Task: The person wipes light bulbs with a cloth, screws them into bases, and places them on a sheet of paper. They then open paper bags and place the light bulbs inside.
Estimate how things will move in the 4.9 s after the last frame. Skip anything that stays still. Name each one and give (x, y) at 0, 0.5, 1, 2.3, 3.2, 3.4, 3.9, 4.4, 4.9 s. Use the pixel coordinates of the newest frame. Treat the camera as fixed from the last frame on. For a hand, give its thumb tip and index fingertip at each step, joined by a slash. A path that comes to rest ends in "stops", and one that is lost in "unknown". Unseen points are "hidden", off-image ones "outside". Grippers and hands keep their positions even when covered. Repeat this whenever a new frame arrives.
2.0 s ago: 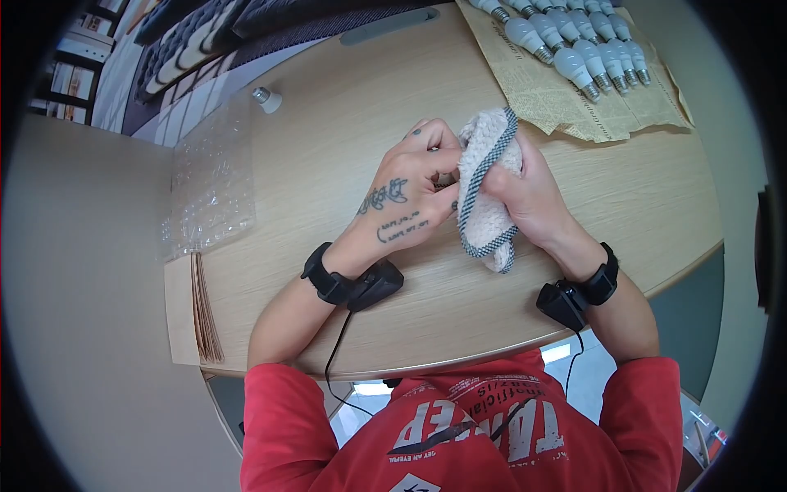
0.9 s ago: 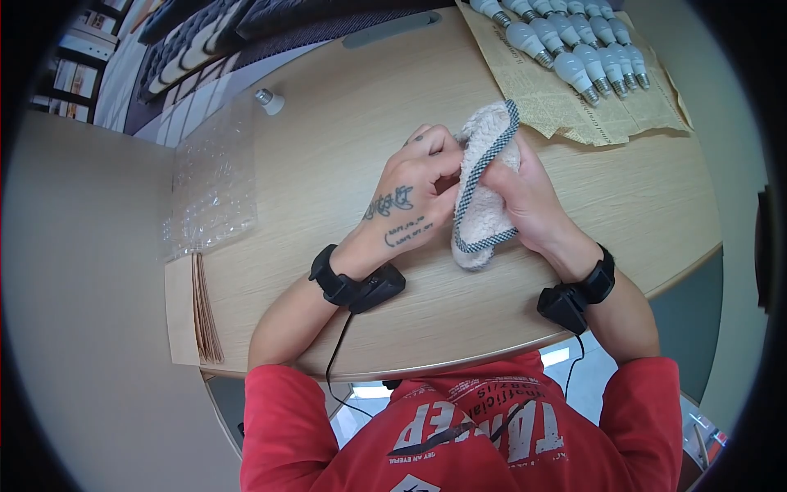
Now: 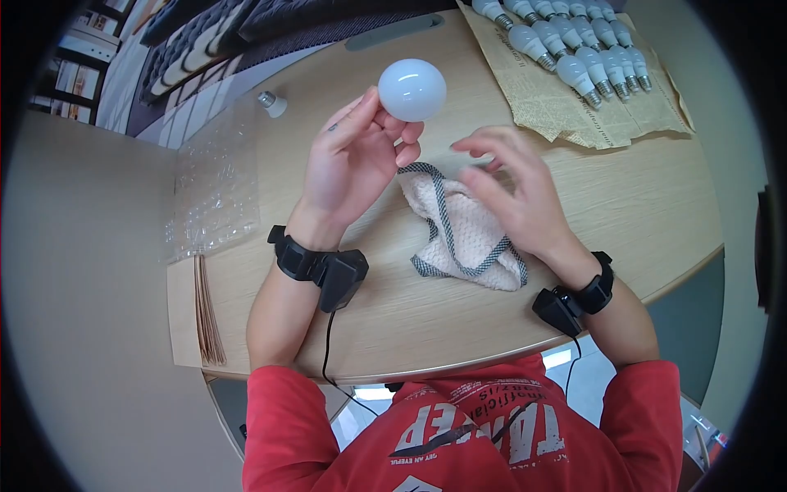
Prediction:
frosted bulb globe: (412, 90) (471, 154) (476, 157) (488, 156) (508, 170) (508, 170) (515, 178) (525, 151) (581, 75)
white bulb base with metal screw: (273, 105) (273, 105) (273, 105) (444, 138) (471, 165) (475, 165) (483, 172) (495, 155) (536, 115)
left hand: (356, 92)/(393, 104) (429, 131)/(454, 156) (371, 93)/(360, 88) (455, 110)/(434, 121) (477, 129)/(457, 145) (479, 131)/(460, 140) (477, 136)/(468, 143) (474, 134)/(472, 153) (411, 107)/(410, 122)
right hand: (456, 188)/(461, 140) (460, 194)/(476, 120) (461, 191)/(483, 129) (477, 175)/(495, 129) (473, 199)/(495, 129) (463, 202)/(489, 127) (466, 206)/(497, 137) (485, 170)/(522, 101) (540, 87)/(554, 78)

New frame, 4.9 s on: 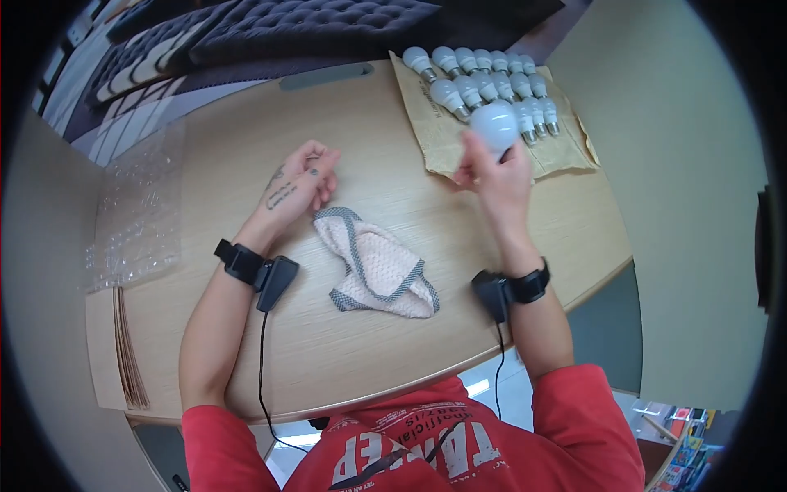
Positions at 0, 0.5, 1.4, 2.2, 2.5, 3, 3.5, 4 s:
white cloth with checkered trim: (376, 264) (376, 264) (376, 264) (361, 260) (403, 229) (403, 289) (379, 259) (388, 261)
frosted bulb globe: (493, 127) (460, 126) stops
white bulb base with metal screw: (449, 162) (470, 143) stops
left hand: (337, 151)/(333, 165) (339, 156)/(334, 166) (341, 158)/(334, 168) (339, 156)/(348, 166) (372, 200)/(371, 180) (300, 340)/(310, 234) (346, 214)/(340, 181) (355, 221)/(347, 212)
right hand: (456, 138)/(469, 129) (457, 154)/(480, 153) (467, 150)/(486, 129) (371, 230)/(380, 234) (474, 142)/(459, 148) (594, 181)/(535, 146) (454, 174)/(452, 184) (457, 186)/(454, 194)

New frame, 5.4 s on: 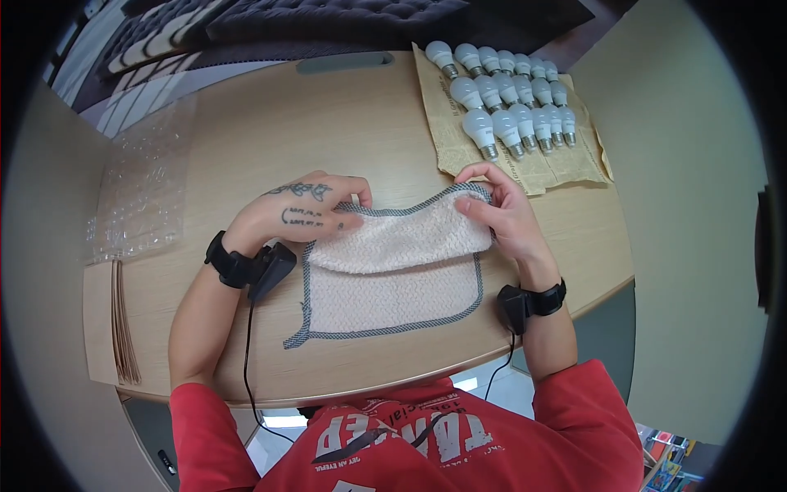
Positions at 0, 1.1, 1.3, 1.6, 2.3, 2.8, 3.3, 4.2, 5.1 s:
white cloth with checkered trim: (393, 261) (474, 276) (467, 275) (465, 277) (450, 286) stops
brown paper bag: (101, 322) (101, 322) (101, 322) (101, 322) (101, 322) (99, 328) (71, 314) (338, 204) (321, 184)
left hand: (360, 222)/(357, 210) (430, 268)/(436, 240) (423, 271)/(424, 247) (418, 267)/(421, 247) (85, 326)/(86, 316) (110, 389)/(101, 366) (65, 390)/(59, 377) (225, 184)/(237, 173) (244, 194)/(242, 188)
right hand: (458, 205)/(456, 181) (532, 219)/(536, 201) (533, 214)/(539, 197) (492, 194)/(502, 172) (396, 178)/(397, 184) (398, 180)/(398, 186) (393, 185)/(394, 191) (420, 161)/(430, 159) (419, 165)/(424, 162)

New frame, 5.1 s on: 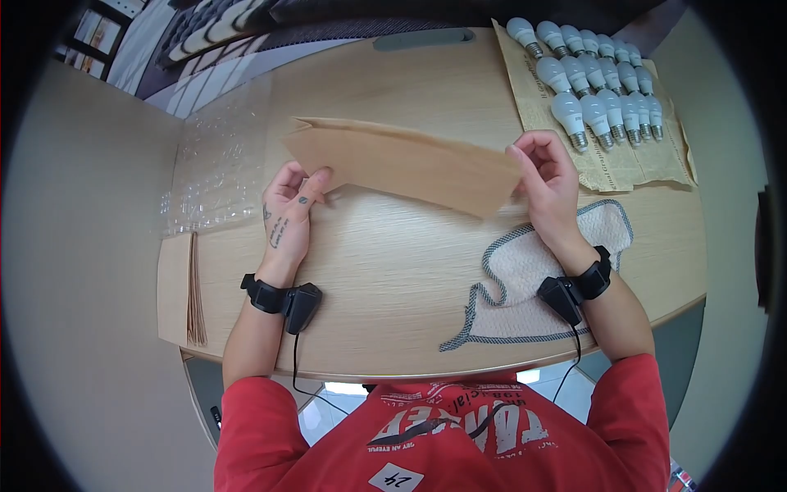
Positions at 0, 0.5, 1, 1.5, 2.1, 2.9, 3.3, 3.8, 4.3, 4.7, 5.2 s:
brown paper bag: (406, 165) (403, 151) (420, 182) (465, 229) (475, 234) (458, 196) (466, 206) (472, 221) (405, 180) (402, 173) (406, 173)
left hand: (324, 173)/(322, 167) (324, 169)/(322, 166) (316, 176)/(320, 162) (359, 219)/(365, 216) (380, 234)/(379, 232) (361, 216)/(356, 177) (365, 210)/(364, 193) (364, 214)/(363, 201) (283, 181)/(289, 187) (286, 179)/(286, 171) (301, 181)/(296, 193)
right hand: (508, 151)/(513, 149) (503, 173)/(498, 157) (494, 211)/(471, 194) (491, 261)/(474, 230) (469, 275)/(440, 253) (518, 217)/(483, 186) (499, 241)/(467, 208) (502, 267)/(467, 230) (545, 164)/(475, 148) (491, 186)/(467, 171) (506, 178)/(489, 121)

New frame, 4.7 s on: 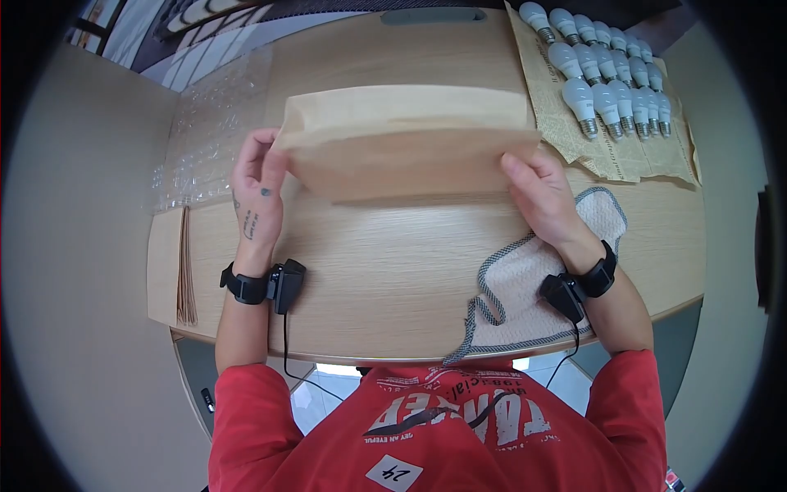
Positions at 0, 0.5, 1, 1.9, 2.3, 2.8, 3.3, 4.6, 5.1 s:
frosted bulb globe: (577, 92) (577, 92) (577, 92) (563, 88) (528, 87) (527, 88) (527, 88) hidden hidden
white bulb base with metal screw: (587, 116) (587, 116) (587, 116) (580, 106) (555, 93) (555, 94) (557, 95) hidden hidden
brown paper bag: (408, 144) (413, 144) (400, 138) (395, 170) (420, 191) (383, 195) (372, 193) (439, 161) (434, 158)
left hand: (285, 146)/(285, 138) (300, 148)/(295, 161) (286, 140)/(294, 153) (291, 129)/(283, 127) (463, 149)/(496, 148) (458, 160)/(473, 155) (437, 149)/(444, 146) (478, 86)/(487, 76) (456, 75)/(466, 64)
right hand: (503, 163)/(478, 146) (521, 154)/(503, 97) (551, 119)/(537, 91) (580, 115)/(592, 113) (560, 103)/(567, 91) (563, 104)/(568, 88) (564, 104)/(569, 86) (524, 158)/(508, 113) (614, 97)/(610, 82)

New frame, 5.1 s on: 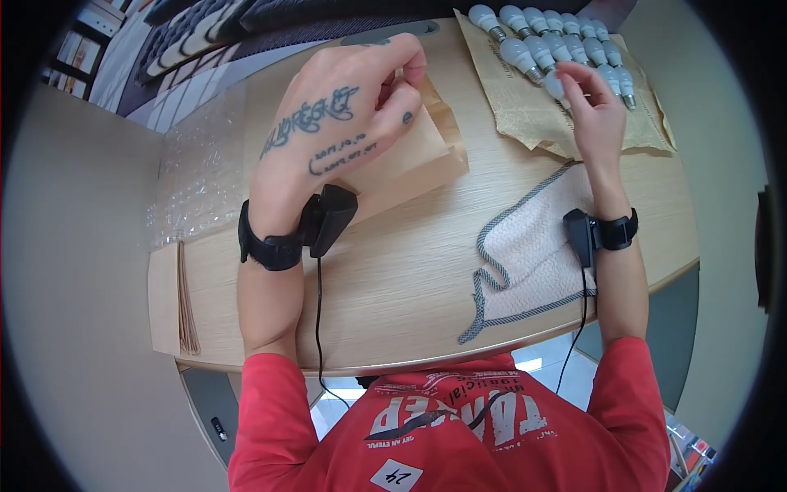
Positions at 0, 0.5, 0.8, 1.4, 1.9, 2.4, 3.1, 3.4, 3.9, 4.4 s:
brown paper bag: (393, 167) (390, 166) (390, 164) (387, 162) (386, 162) (381, 160) (373, 155) (376, 158) (381, 164) (375, 159)
white light bulb: (555, 85) (560, 89) (560, 89) (576, 175) (520, 209) (514, 32) (471, 45) (439, 100) hidden hidden
left hand: (393, 89)/(401, 78) (388, 85)/(394, 76) (391, 87)/(397, 78) (381, 83)/(384, 77) (385, 84)/(387, 79) (379, 80)/(378, 77) (373, 74)/(373, 72) stops
right hand: (562, 79)/(556, 65) (567, 107)/(584, 103) (568, 107)/(581, 106) (586, 215)/(583, 199) (536, 245)/(532, 221) (516, 61)/(502, 56) (497, 41)/(496, 33) (456, 91)/(450, 79) (430, 131)/(402, 120) (454, 80)/(423, 56)

